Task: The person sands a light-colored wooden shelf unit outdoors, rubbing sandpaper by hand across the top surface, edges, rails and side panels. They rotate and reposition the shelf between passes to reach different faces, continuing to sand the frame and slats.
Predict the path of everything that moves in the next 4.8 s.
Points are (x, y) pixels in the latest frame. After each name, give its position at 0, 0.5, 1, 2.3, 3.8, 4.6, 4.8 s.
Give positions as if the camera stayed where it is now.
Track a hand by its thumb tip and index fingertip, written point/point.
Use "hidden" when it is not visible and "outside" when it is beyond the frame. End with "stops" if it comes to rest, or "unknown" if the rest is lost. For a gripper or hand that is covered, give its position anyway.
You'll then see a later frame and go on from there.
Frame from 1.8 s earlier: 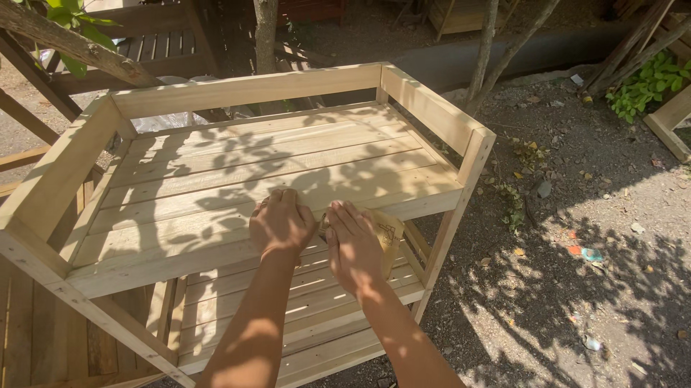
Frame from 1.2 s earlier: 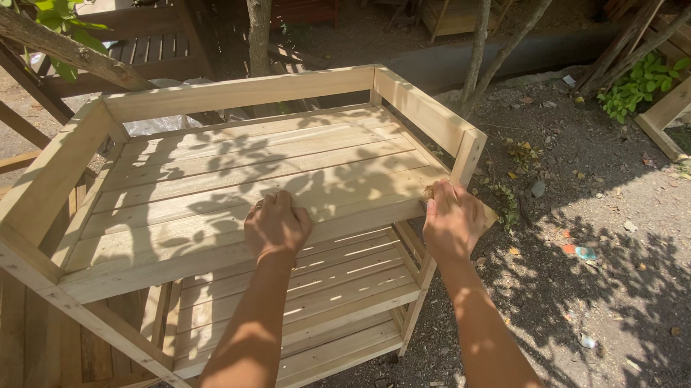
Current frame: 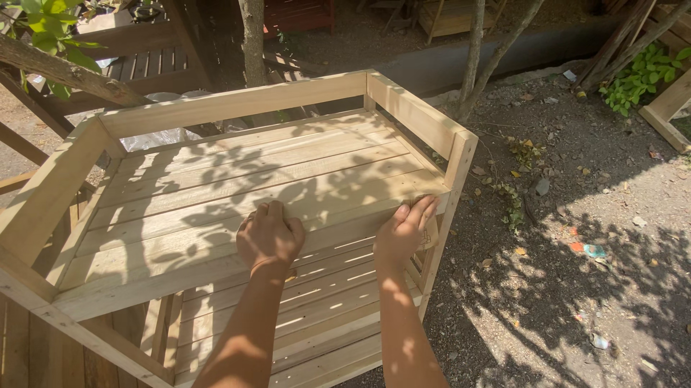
tan and dark gray sandpaper sheet: (424, 225) (407, 229) (409, 223) (381, 234) (373, 191) (352, 210) (242, 237)
left hand: (286, 217)/(280, 218) (285, 218)/(280, 217) (288, 219)/(281, 215) (289, 215)/(281, 213) (277, 200)/(285, 197) (168, 253)/(167, 236) (166, 255)/(163, 238)
right hand: (401, 211)/(426, 201) (392, 215)/(417, 196) (378, 219)/(411, 205) (348, 217)/(385, 206) (347, 223)/(337, 196) (346, 238)/(326, 228) (236, 265)/(207, 252)

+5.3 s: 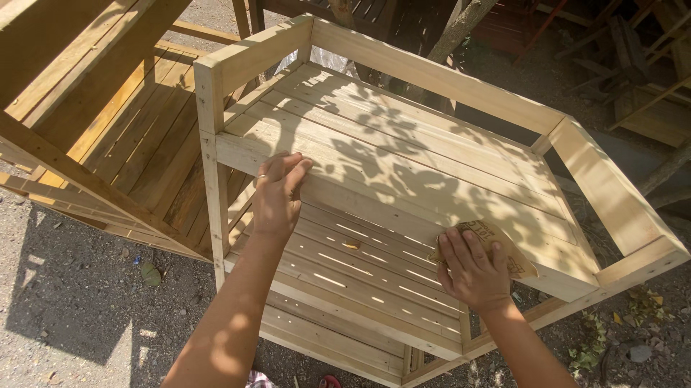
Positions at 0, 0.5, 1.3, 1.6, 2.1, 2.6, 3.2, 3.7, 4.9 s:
tan and dark gray sandpaper sheet: (488, 246) (459, 229) (499, 249) (407, 213) (299, 187) (231, 176) (255, 173) (312, 206) (243, 176)
left hand: (301, 178)/(311, 163) (305, 174)/(308, 161) (302, 175)/(309, 161) (305, 171)/(309, 158) (269, 203)/(258, 180) (259, 197)/(231, 176) (286, 176)/(307, 191) (307, 194)/(315, 190) (265, 173)/(291, 180)
right hand: (443, 261)/(445, 233) (420, 248)/(419, 221) (449, 264)/(450, 232) (370, 233)/(373, 205) (287, 216)/(283, 194) (357, 182)/(367, 158) (353, 174)/(365, 151) stops

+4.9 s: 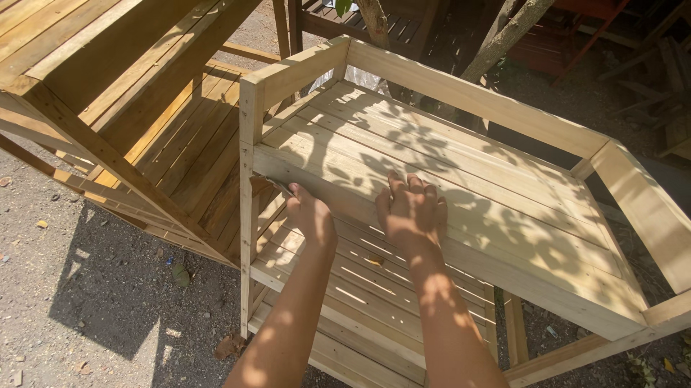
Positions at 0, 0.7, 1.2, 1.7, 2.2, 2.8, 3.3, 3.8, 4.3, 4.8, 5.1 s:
tan and dark gray sandpaper sheet: (275, 188) (306, 180) (271, 158) (237, 149) (267, 149) (284, 168) (246, 143) (234, 138) (241, 151) (275, 161) (245, 140)
left hand: (296, 186)/(320, 194) (334, 203)/(316, 175) (301, 173)/(279, 154) (266, 160)/(244, 148) (300, 169)/(280, 148) (307, 180)/(287, 158) (269, 159)/(252, 152) (260, 148)/(241, 135) (267, 165)/(249, 154) (293, 190)/(275, 162) (264, 166)/(273, 162)
right hand: (383, 191)/(393, 174) (386, 189)/(395, 177) (387, 191)/(394, 177) (389, 188)/(395, 177) (390, 190)/(397, 177) (388, 189)/(395, 179) (388, 191)/(395, 180) (381, 188)/(389, 172) (325, 187)/(336, 156) (328, 185)/(337, 147) (325, 182)/(335, 139)

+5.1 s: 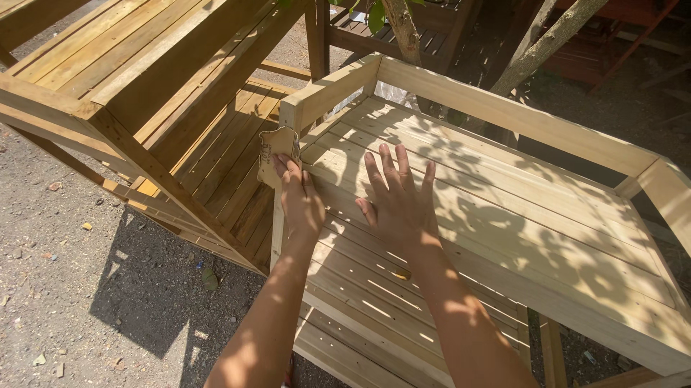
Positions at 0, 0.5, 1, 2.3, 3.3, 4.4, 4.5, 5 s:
tan and dark gray sandpaper sheet: (279, 154) (300, 166) (337, 189) (344, 178) (366, 196) (332, 190) (360, 199) (375, 177)
left hand: (296, 180)/(304, 176) (318, 201)/(307, 162) (342, 221)/(335, 177) (337, 197)/(340, 171) (336, 206)/(347, 178) (339, 223)/(328, 187) (366, 224)/(335, 189) (389, 220)/(364, 171)
right hand: (358, 199)/(369, 156) (362, 205)/(369, 166) (362, 224)/(368, 171) (359, 222)/(390, 156) (360, 222)/(394, 158) (456, 255)/(495, 196) (465, 263)/(508, 210) (444, 280)/(478, 228)

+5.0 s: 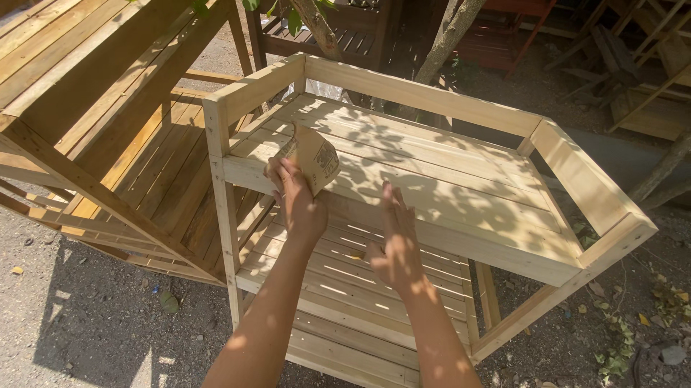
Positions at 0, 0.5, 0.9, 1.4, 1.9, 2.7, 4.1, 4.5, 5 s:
tan and dark gray sandpaper sheet: (306, 160) (431, 232) (447, 215) (337, 201) (434, 251) (509, 277) (445, 253) (575, 303) (555, 286)
left hand: (324, 197)/(294, 155) (405, 244)/(419, 241) (362, 219)/(372, 207) (312, 186)/(319, 178) (405, 222)/(413, 207) (414, 234)/(425, 217) stops
right hand: (377, 240)/(392, 187) (455, 265)/(491, 188) (444, 226)/(449, 214) (301, 216)/(313, 191) (407, 250)/(454, 250) (479, 262)/(521, 290) (431, 252)/(477, 271) (561, 289)/(568, 311) (526, 276)/(550, 310)

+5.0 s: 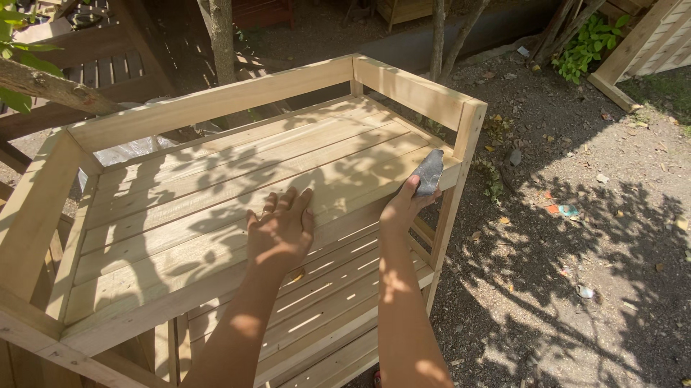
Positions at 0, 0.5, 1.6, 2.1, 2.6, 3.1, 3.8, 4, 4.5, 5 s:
tan and dark gray sandpaper sheet: (428, 174) (402, 192) (423, 194) (420, 193) (429, 187) (405, 192) (393, 177) (395, 169) (370, 174) (389, 166)
left hand: (309, 214)/(307, 191) (339, 200)/(325, 179) (395, 195)/(386, 175) (393, 195)/(386, 175) (393, 197)/(386, 174) (393, 196)/(386, 175) (393, 186)/(375, 170) (384, 182)/(370, 162) (338, 199)/(319, 179) (327, 196)/(314, 181)
right hand: (408, 182)/(435, 191) (396, 189)/(424, 182) (421, 193)/(409, 201) (420, 191)/(410, 200) (420, 196)/(403, 209) (399, 193)/(423, 187) (399, 182)/(414, 161) (400, 180)/(402, 175) (366, 192)/(369, 176) (378, 184)/(380, 168)

